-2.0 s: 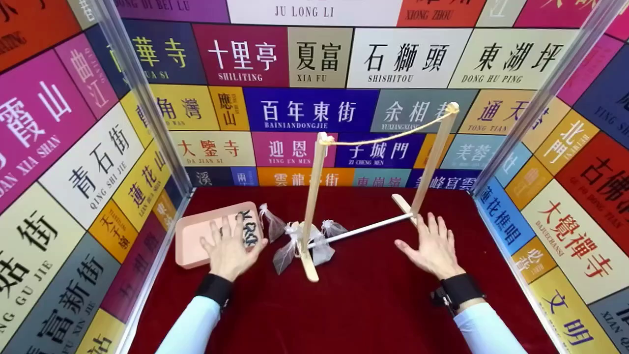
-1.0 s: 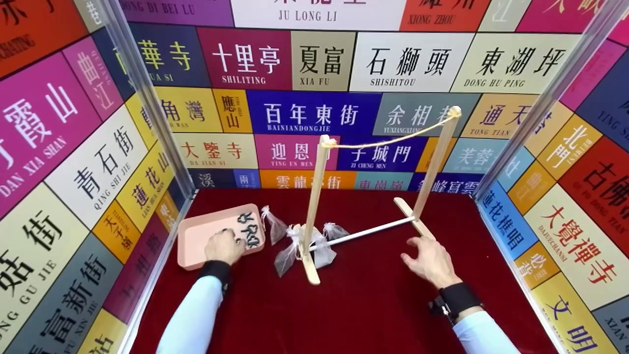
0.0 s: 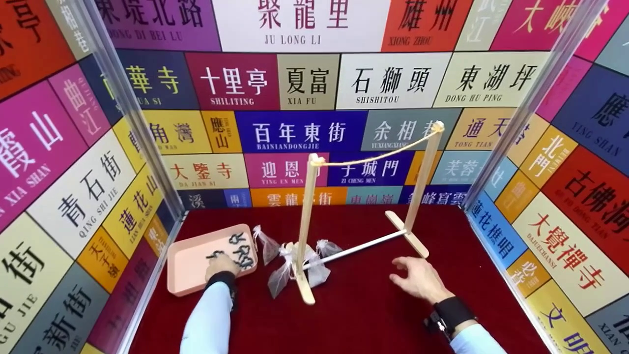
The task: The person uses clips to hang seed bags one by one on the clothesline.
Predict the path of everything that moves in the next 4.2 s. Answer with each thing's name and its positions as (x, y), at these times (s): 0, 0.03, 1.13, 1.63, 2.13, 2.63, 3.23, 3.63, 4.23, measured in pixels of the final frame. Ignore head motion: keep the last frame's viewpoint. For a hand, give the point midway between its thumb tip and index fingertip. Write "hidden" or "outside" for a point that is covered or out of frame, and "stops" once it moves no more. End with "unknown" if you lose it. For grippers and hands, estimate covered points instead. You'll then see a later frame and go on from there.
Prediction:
dark teal clip: hidden hidden (290, 244) (320, 255) (338, 248) (356, 205) (352, 160) (348, 165) (337, 170)
white mesh seed bag: (278, 279) (278, 279) (278, 279) (283, 268) (287, 258) (292, 263) (330, 191) (328, 186) (324, 190)
left hand: (239, 259) (239, 260) (292, 236) (316, 248) (295, 259) (305, 239) (338, 161) (333, 156) (333, 160)
right hand: (398, 265) (398, 266) (355, 256) (332, 255) (354, 246) (370, 205) (367, 155) (361, 157) (346, 169)

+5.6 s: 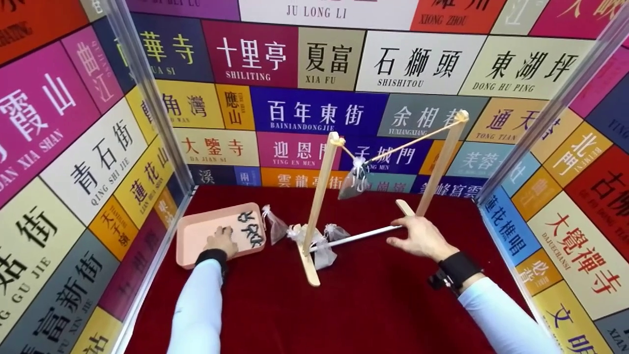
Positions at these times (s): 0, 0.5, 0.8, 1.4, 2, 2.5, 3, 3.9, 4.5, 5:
dark teal clip: (223, 230) (231, 226) (237, 222) (248, 216) (322, 243) (333, 247) (349, 241) (371, 234) (389, 204) (397, 153)
white mesh seed bag: (276, 227) (276, 227) (276, 227) (276, 227) (276, 227) (276, 227) (276, 229) (275, 231) (331, 247) (394, 197)
left hand: (238, 230) (234, 239) (233, 237) (259, 215) (326, 230) (338, 235) (303, 211) (279, 217) (333, 222) (396, 170)
right hand: (395, 227) (393, 240) (390, 245) (377, 254) (346, 246) (347, 249) (366, 241) (386, 234) (406, 202) (413, 158)

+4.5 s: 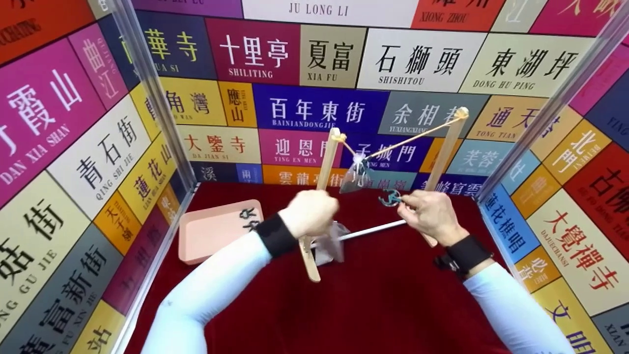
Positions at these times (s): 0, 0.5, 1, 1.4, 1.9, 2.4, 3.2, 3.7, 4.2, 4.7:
dark teal clip: (390, 200) (397, 150) (390, 158) (387, 163) stops
dark teal clip: hidden hidden hidden hidden hidden hidden hidden hidden (250, 219) (301, 226)
white mesh seed bag: (332, 241) (395, 193) (378, 185) stops
left hand: (334, 218) (396, 166) (383, 154) (386, 158) (376, 168) (284, 191) (252, 233) (250, 233) (262, 222) (315, 225)
right hand: (406, 197) (414, 154) (405, 158) (403, 167) (412, 195) (410, 221) (405, 245) (401, 251) (394, 246) (372, 240)

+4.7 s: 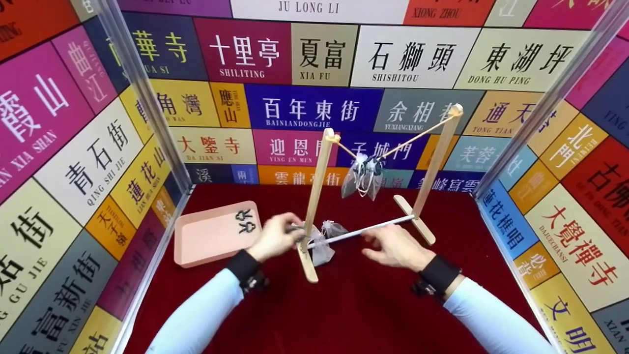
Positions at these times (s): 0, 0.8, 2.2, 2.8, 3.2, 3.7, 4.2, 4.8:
dark teal clip: (296, 227) (342, 244) (375, 232) (373, 184) (365, 153) (359, 153) (358, 160) (348, 166)
white mesh bag of pale seeds: hidden hidden (291, 235) (337, 201) (342, 183) (345, 181) (344, 185) (343, 188)
left hand: (310, 227) (318, 220) (294, 218) (335, 182) (342, 153) (346, 146) (347, 153) (334, 160)
right hand: (368, 240) (359, 245) (392, 231) (394, 189) (389, 155) (373, 152) (372, 165) (388, 186)

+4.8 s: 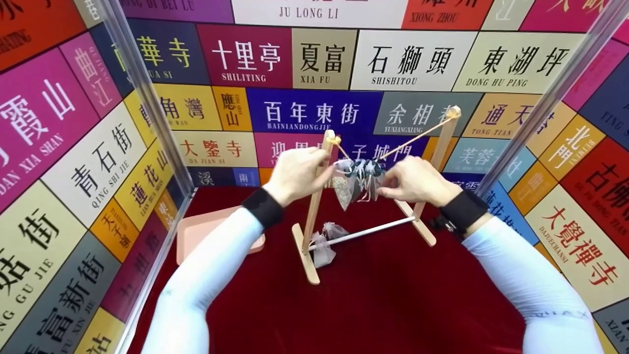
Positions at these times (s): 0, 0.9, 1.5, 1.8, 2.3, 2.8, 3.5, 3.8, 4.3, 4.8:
dark teal clip: (248, 229) (248, 229) hidden hidden hidden (295, 225) (361, 231) (365, 234) (380, 235) (387, 239)
left hand: (334, 162) (250, 231) (253, 235) (251, 236) (259, 227) (304, 223) (361, 222) (365, 225) (340, 236) (341, 238)
right hand: (388, 187) (419, 227) (414, 237) (413, 240) (410, 245) (399, 243) (373, 232) (381, 233) (397, 238) (405, 242)

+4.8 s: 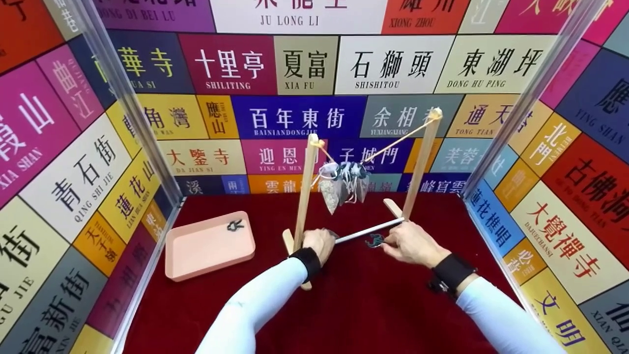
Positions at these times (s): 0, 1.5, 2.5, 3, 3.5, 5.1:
dark teal clip: (375, 241) (398, 172) (377, 156) (376, 168) stops
left hand: (331, 242) (381, 152) (378, 153) (376, 167) (342, 223) (251, 236)
right hand: (393, 243) (413, 176) (392, 161) (401, 181) (401, 202) (394, 253)

